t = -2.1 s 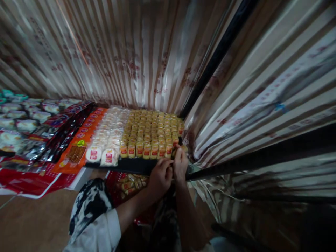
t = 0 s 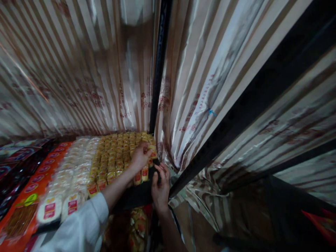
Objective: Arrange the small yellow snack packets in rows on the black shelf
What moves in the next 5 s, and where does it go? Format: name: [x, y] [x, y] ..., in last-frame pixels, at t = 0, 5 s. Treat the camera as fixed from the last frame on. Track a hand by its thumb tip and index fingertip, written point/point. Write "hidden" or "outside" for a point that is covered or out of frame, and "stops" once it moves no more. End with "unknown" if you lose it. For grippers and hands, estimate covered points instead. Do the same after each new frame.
left hand: [150, 150]/[150, 145] outside/[111, 244]
right hand: [157, 173]/[155, 166] [125, 232]/[123, 233]

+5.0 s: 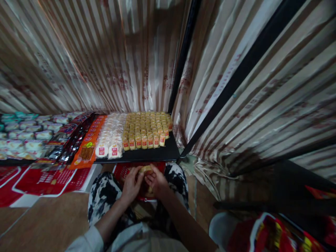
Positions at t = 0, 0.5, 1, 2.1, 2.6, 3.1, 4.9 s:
small yellow snack packet: [145, 170] [153, 164] [163, 150] [171, 125] [171, 127] stops
left hand: [142, 173]/[144, 168] [147, 160]/[149, 152] [164, 150]/[163, 143] [173, 123]/[175, 119] [172, 125]/[174, 124] [173, 124]/[175, 122] unknown
right hand: [152, 166]/[150, 167] [159, 161]/[157, 162] [166, 147]/[170, 142] [170, 137]/[169, 134] stops

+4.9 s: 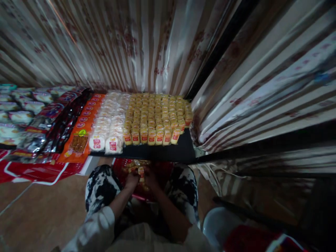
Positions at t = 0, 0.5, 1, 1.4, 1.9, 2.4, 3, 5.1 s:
small yellow snack packet: hidden [148, 173] [167, 135] [184, 122] [185, 124] [184, 127] [185, 126] [190, 127]

